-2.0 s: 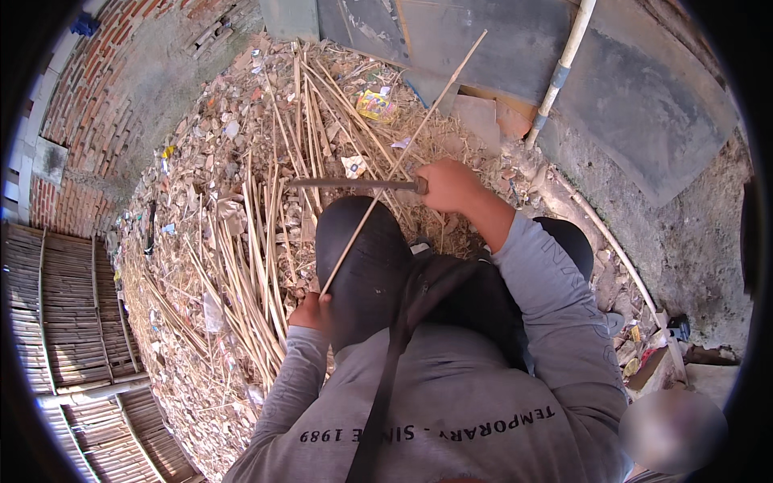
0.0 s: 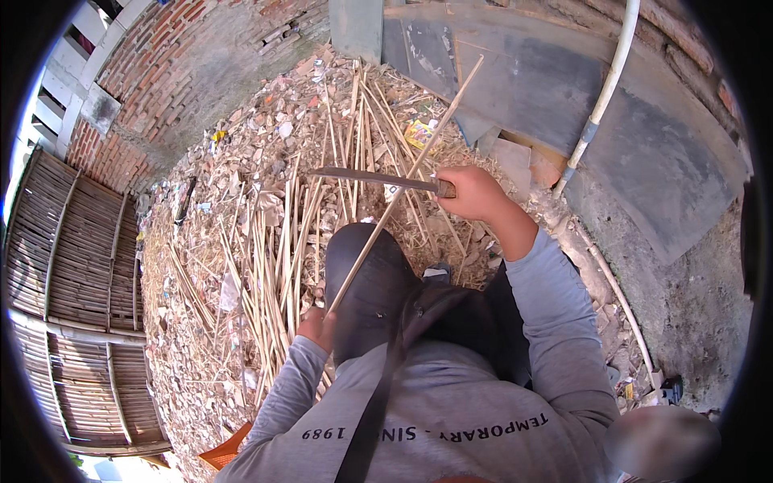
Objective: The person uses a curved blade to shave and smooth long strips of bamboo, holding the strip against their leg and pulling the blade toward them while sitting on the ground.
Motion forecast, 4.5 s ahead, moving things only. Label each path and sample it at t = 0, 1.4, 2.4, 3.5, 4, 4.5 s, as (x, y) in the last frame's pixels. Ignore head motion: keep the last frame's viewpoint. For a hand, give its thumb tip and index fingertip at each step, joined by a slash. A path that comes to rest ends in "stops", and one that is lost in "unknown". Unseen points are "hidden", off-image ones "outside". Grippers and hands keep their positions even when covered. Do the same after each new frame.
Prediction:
curved machete knife: (388, 179) (388, 186) (382, 204) (372, 218) (393, 187) (397, 171)
long thin bamboo strip: (395, 200) (395, 215) (393, 214) (385, 223) stops
right hand: (439, 199)/(440, 182) (440, 209)/(441, 196) (437, 208)/(436, 199) (433, 220)/(429, 211) (440, 212)/(442, 205) (445, 197)/(446, 191)

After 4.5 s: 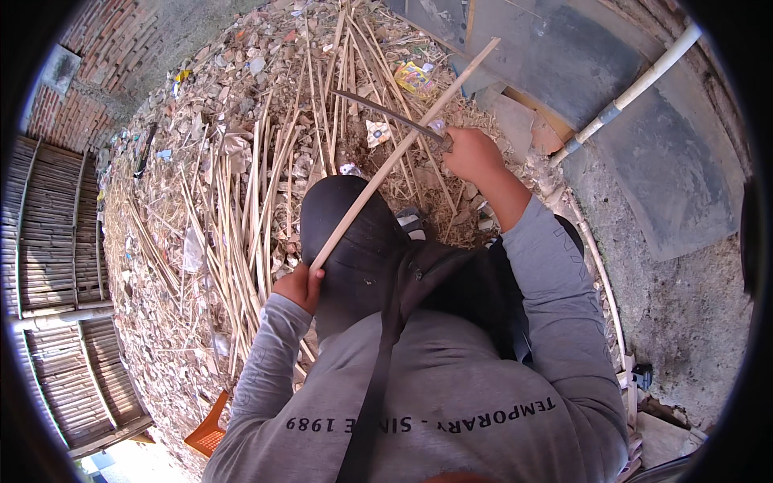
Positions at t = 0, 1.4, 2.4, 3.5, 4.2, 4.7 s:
curved machete knife: (396, 116) (371, 155) (462, 106) (374, 161) (386, 131) (371, 159)
long thin bamboo strip: (382, 174) (385, 175) (374, 174) (364, 187) (367, 190) (371, 189)
right hand: (450, 152)/(451, 144) (438, 165)/(437, 153) (470, 133)/(476, 122) (436, 175)/(442, 161) (444, 161)/(445, 147) (440, 170)/(438, 155)

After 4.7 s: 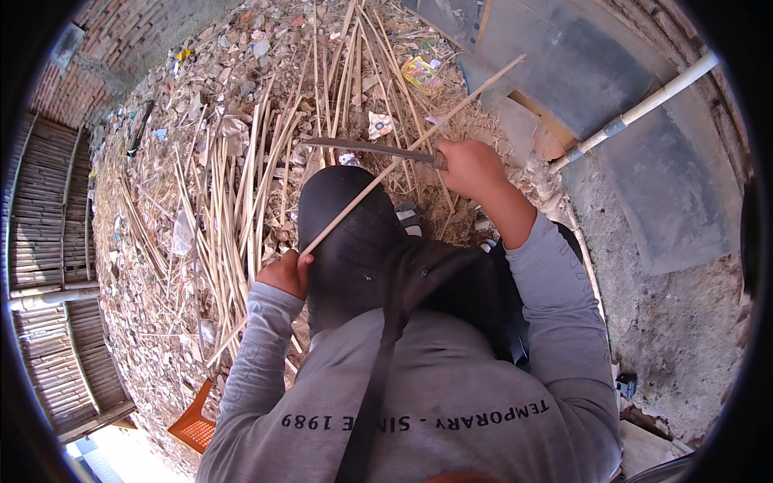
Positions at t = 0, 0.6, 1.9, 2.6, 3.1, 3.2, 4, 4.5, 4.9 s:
curved machete knife: (379, 149) (408, 116) (382, 140) (376, 146) (393, 127) (393, 127) (380, 159) (439, 111) (420, 121)
right hand: (449, 167)/(447, 152) (463, 154)/(465, 144) (449, 164)/(449, 149) (447, 162)/(449, 149) (459, 158)/(461, 143) (461, 159)/(461, 141) (446, 172)/(446, 158) (466, 150)/(468, 136) (457, 155)/(458, 143)

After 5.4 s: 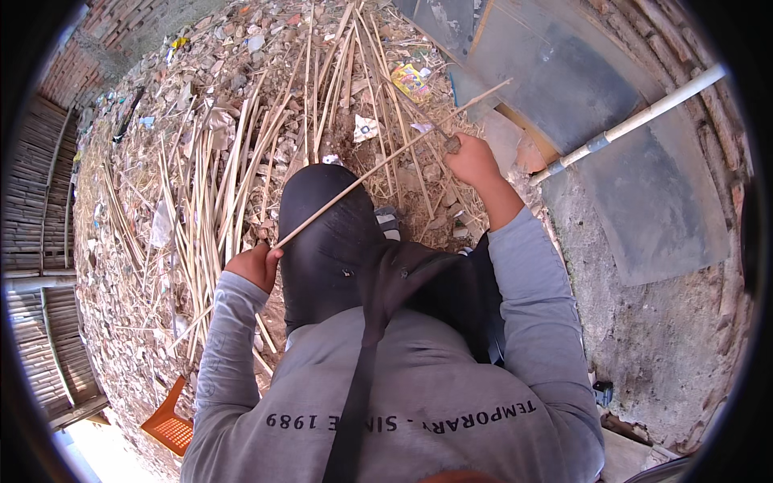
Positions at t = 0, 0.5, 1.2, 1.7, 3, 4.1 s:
curved machete knife: (423, 114) (379, 137) (404, 127) (392, 120) (396, 112) (379, 136)
right hand: (447, 157)/(449, 147) (435, 171)/(436, 158) (441, 158)/(443, 146) (439, 160)/(442, 150) stops

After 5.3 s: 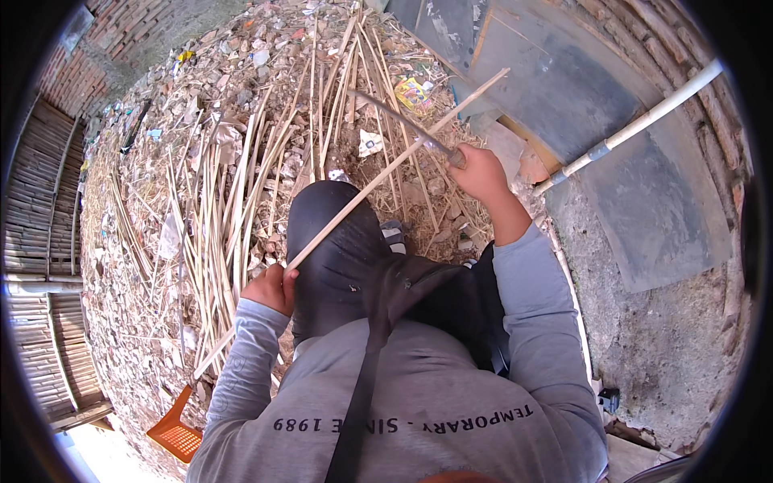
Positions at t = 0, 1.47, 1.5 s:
curved machete knife: (409, 124) (384, 139) (372, 152)
right hand: (452, 172)/(456, 158) (437, 175)/(438, 157) (437, 179)/(436, 163)

